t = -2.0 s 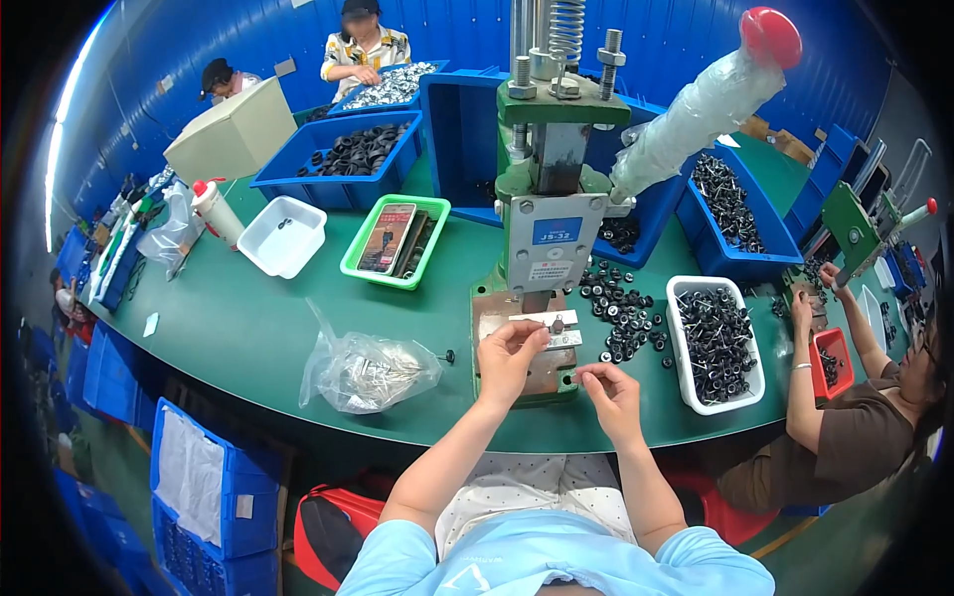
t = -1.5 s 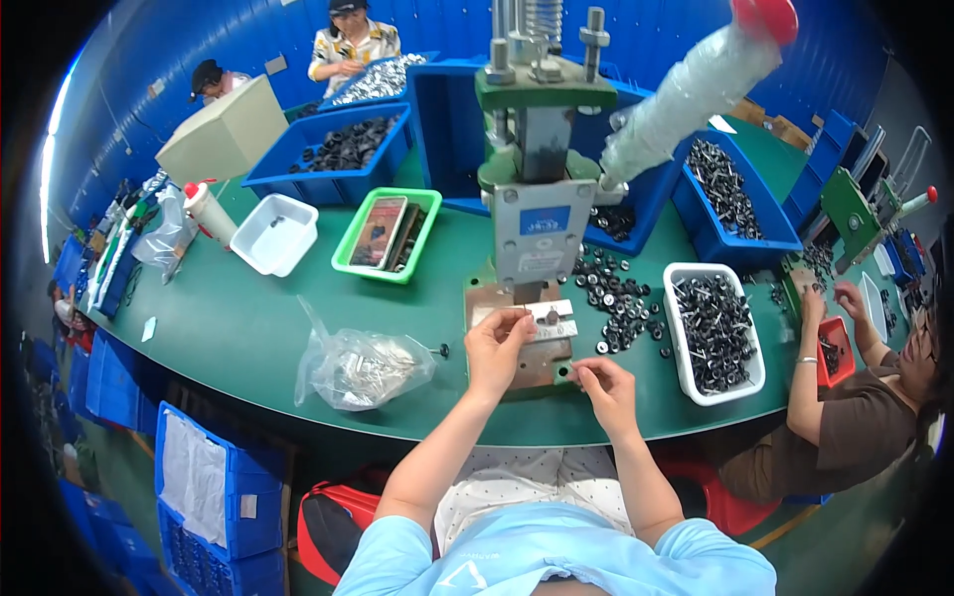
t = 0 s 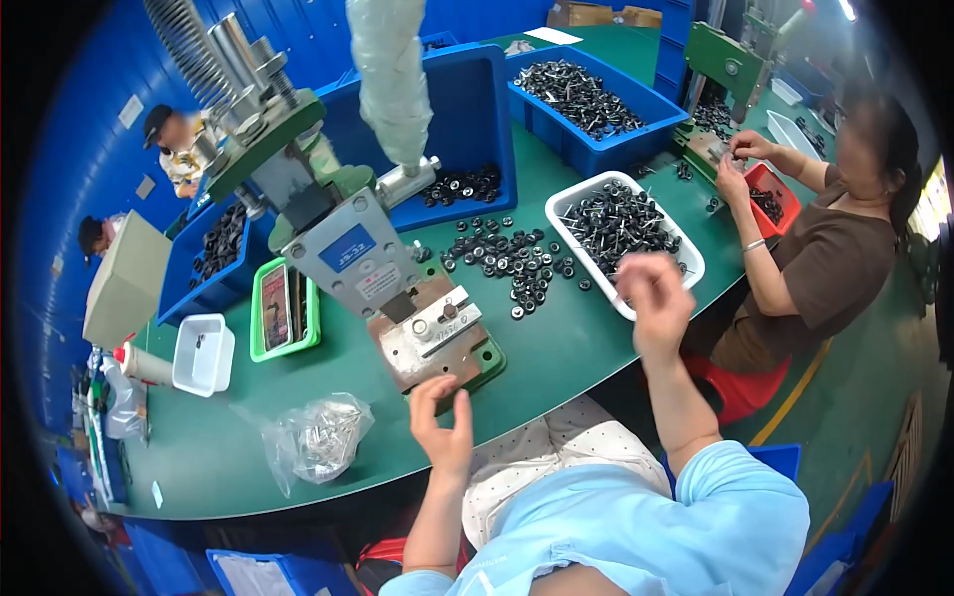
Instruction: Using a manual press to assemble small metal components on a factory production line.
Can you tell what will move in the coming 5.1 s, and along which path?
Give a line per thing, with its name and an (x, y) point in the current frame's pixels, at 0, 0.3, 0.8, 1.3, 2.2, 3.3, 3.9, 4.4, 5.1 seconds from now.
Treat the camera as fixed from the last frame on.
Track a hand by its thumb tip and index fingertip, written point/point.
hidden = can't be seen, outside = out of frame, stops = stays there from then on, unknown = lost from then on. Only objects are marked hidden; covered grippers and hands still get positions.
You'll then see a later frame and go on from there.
plastic-wrapped press lever with red knob: (391, 63) (391, 63) (391, 63) (391, 63) (391, 63) (410, 295) (331, 200) (391, 90) (391, 90)
small round black cap: hidden hidden (455, 257) (437, 294) (423, 327) (420, 330) (421, 326) (421, 326) (563, 231)
left hand: (463, 393)/(452, 382) (424, 409)/(419, 403) (425, 407)/(422, 404) (415, 392)/(411, 386) (432, 328)/(424, 325) (417, 334)/(409, 332) (391, 314)/(380, 300) (344, 341)/(343, 341) (418, 322)/(418, 321)
right hand: (628, 274)/(623, 262) (517, 274)/(509, 267) (459, 262)/(450, 260) (443, 307)/(429, 283) (447, 256)/(437, 253) (680, 382)/(632, 382) outside (479, 168)/(472, 162) (555, 238)/(553, 216)

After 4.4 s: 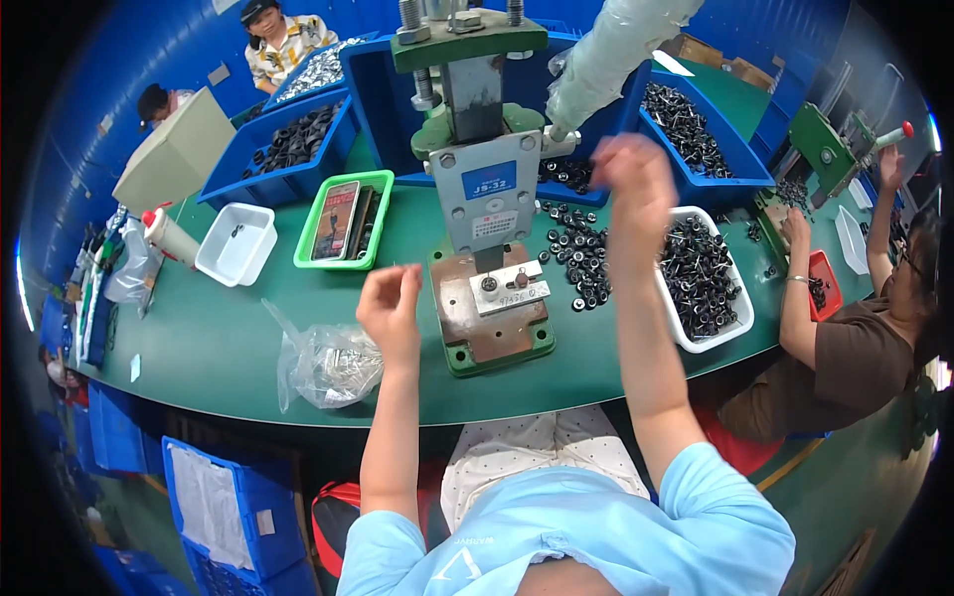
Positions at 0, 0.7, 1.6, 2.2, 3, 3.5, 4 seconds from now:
plastic-wrapped press lever with red knob: (614, 42) (614, 42) (614, 42) (614, 42) (614, 42) (624, 117) (625, 258)
small round black cap: (489, 283) (649, 242) hidden hidden hidden hidden hidden
small round black cap: hidden hidden (537, 263) (555, 277) (490, 283) stops
left hand: (409, 271)/(408, 271) (488, 278)/(486, 277) (499, 271)/(504, 266) (489, 274)/(490, 273) (494, 287)/(487, 280) (489, 285)/(478, 280) (459, 291)/(456, 282)
right hand: (621, 156)/(612, 148) (637, 246)/(642, 226) (541, 265)/(536, 256) (553, 278)/(548, 267) (542, 255)/(535, 230) unknown

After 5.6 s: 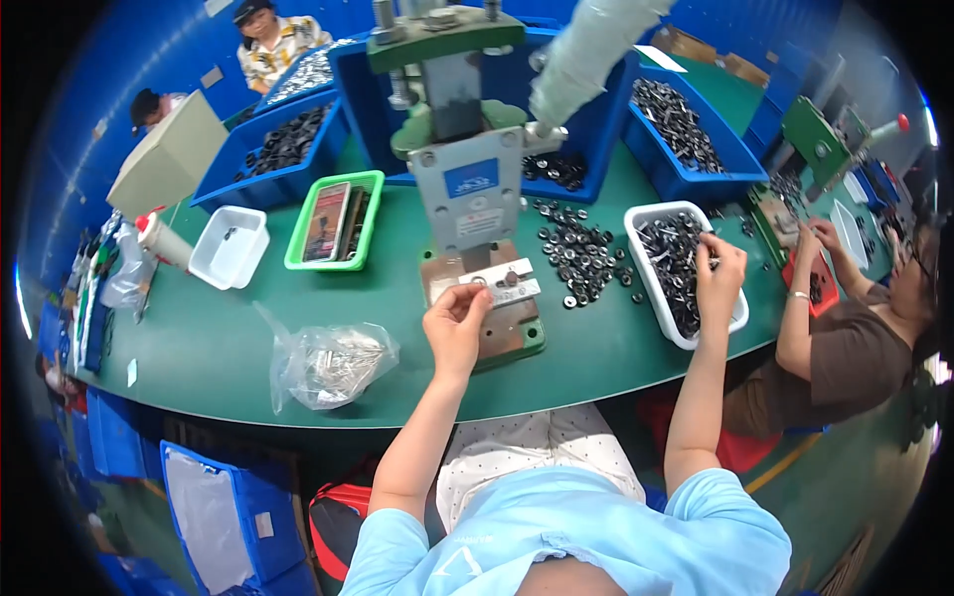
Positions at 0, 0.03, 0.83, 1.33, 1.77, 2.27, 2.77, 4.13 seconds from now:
left hand: (485, 292)/(484, 288) (486, 288)/(485, 285) (494, 291)/(479, 298) (491, 281)/(470, 299) (495, 281)/(476, 304) (497, 281)/(487, 288) (492, 271)/(475, 276) (489, 280)/(476, 282)
right hand: (695, 246)/(697, 237) (699, 254)/(703, 243) (553, 233)/(552, 223) (554, 236)/(552, 232) (563, 242)/(563, 238) (564, 239)/(566, 234) (561, 241)/(564, 234) (556, 245)/(558, 238)

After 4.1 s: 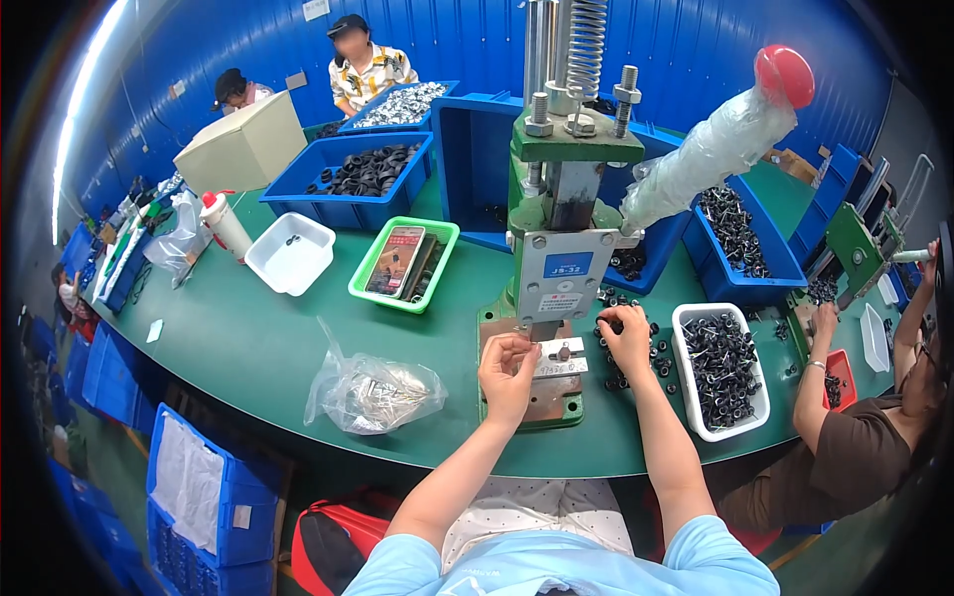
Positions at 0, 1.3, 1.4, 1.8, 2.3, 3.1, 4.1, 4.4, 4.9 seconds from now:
small round black cap: (611, 323) (531, 355) (535, 352) (556, 327) (531, 351) stops
left hand: (538, 348)/(526, 348) (528, 364)/(529, 354) (532, 363)/(533, 353) (532, 351)/(524, 343) (530, 352)/(524, 343) (532, 353)/(530, 345) (549, 337)/(542, 334) (537, 354)/(528, 344) (534, 357)/(520, 344)
right hand: (602, 324)/(605, 319) (547, 370)/(537, 355) (549, 374)/(538, 357) (564, 337)/(569, 315) (546, 337)/(543, 321) (595, 323)/(590, 312) (596, 345)/(589, 338) (597, 346)/(591, 340) (855, 94)/(802, 78)

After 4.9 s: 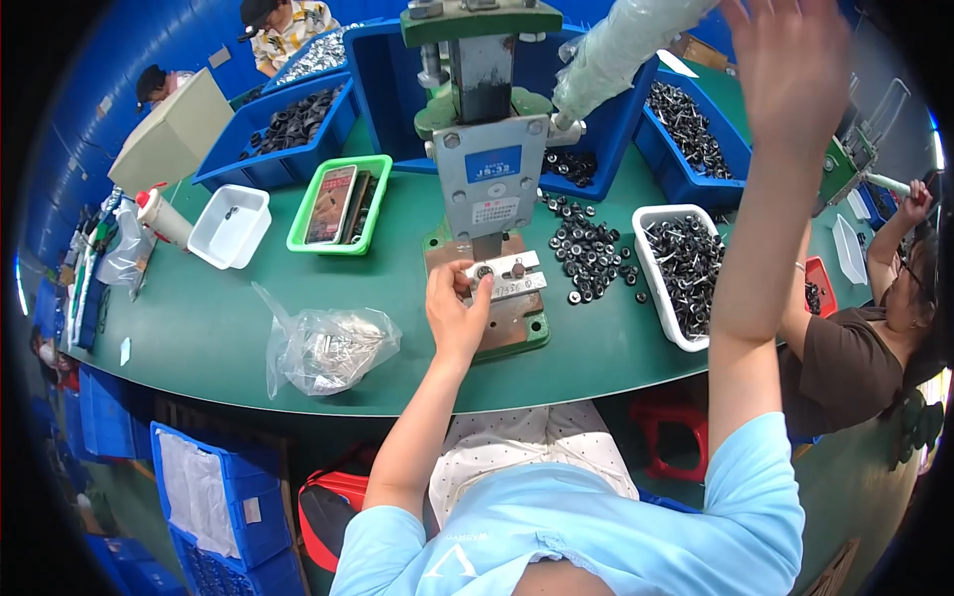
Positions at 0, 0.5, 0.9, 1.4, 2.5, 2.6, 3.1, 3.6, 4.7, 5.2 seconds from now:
plastic-wrapped press lever with red knob: (632, 36) (687, 120) (639, 254) (639, 48) (599, 84) stops
small round black cap: (483, 273) (484, 274) (486, 275) (486, 275) (592, 241) (667, 230) hidden hidden hidden hidden
small round black cap: hidden hidden hidden (645, 298) (645, 298) (645, 298) hidden hidden (632, 301) (491, 271)
left hand: (489, 281)/(472, 269) (487, 283)/(474, 272) (480, 283)/(473, 272) (455, 243)/(464, 249) (459, 252)/(467, 259) (453, 252)/(462, 258) (413, 259)/(421, 259) (459, 281)/(457, 279) (484, 264)/(460, 271) (447, 279)/(439, 273)

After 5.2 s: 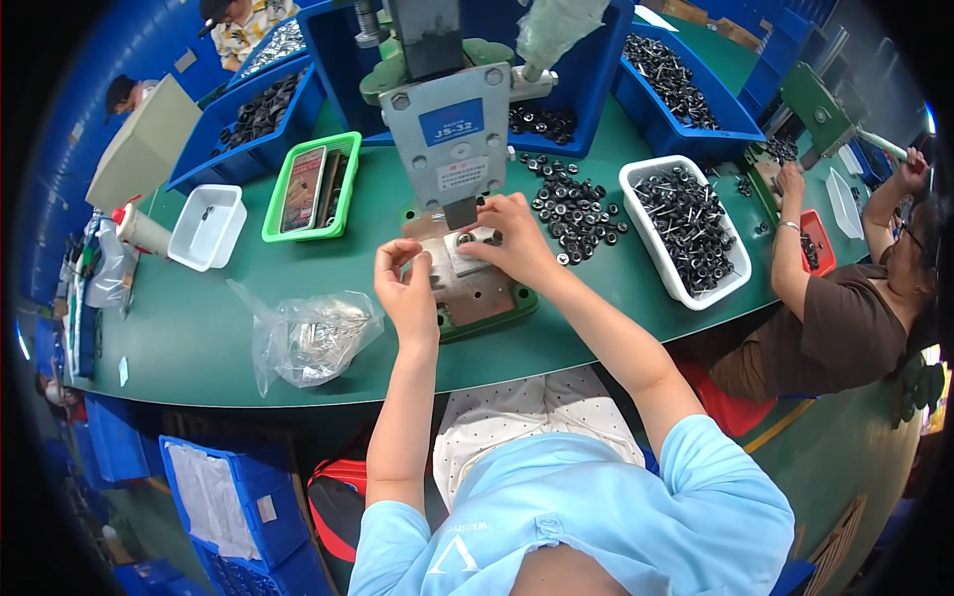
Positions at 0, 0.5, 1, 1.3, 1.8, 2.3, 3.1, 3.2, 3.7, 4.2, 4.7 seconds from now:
plastic-wrapped press lever with red knob: (560, 24) (560, 24) (556, 18) (629, 170) (650, 126) outside outside outside outside stops
left hand: (422, 251)/(414, 247) (464, 249)/(454, 245) (467, 251)/(457, 241) (468, 250)/(457, 242) (438, 224)/(446, 225) (445, 197)/(459, 193) (350, 212)/(363, 209) (383, 230)/(400, 235) (364, 258)/(378, 256) (368, 310)/(380, 299) (563, 302)/(564, 287)
right hand: (468, 250)/(470, 227) outside unknown

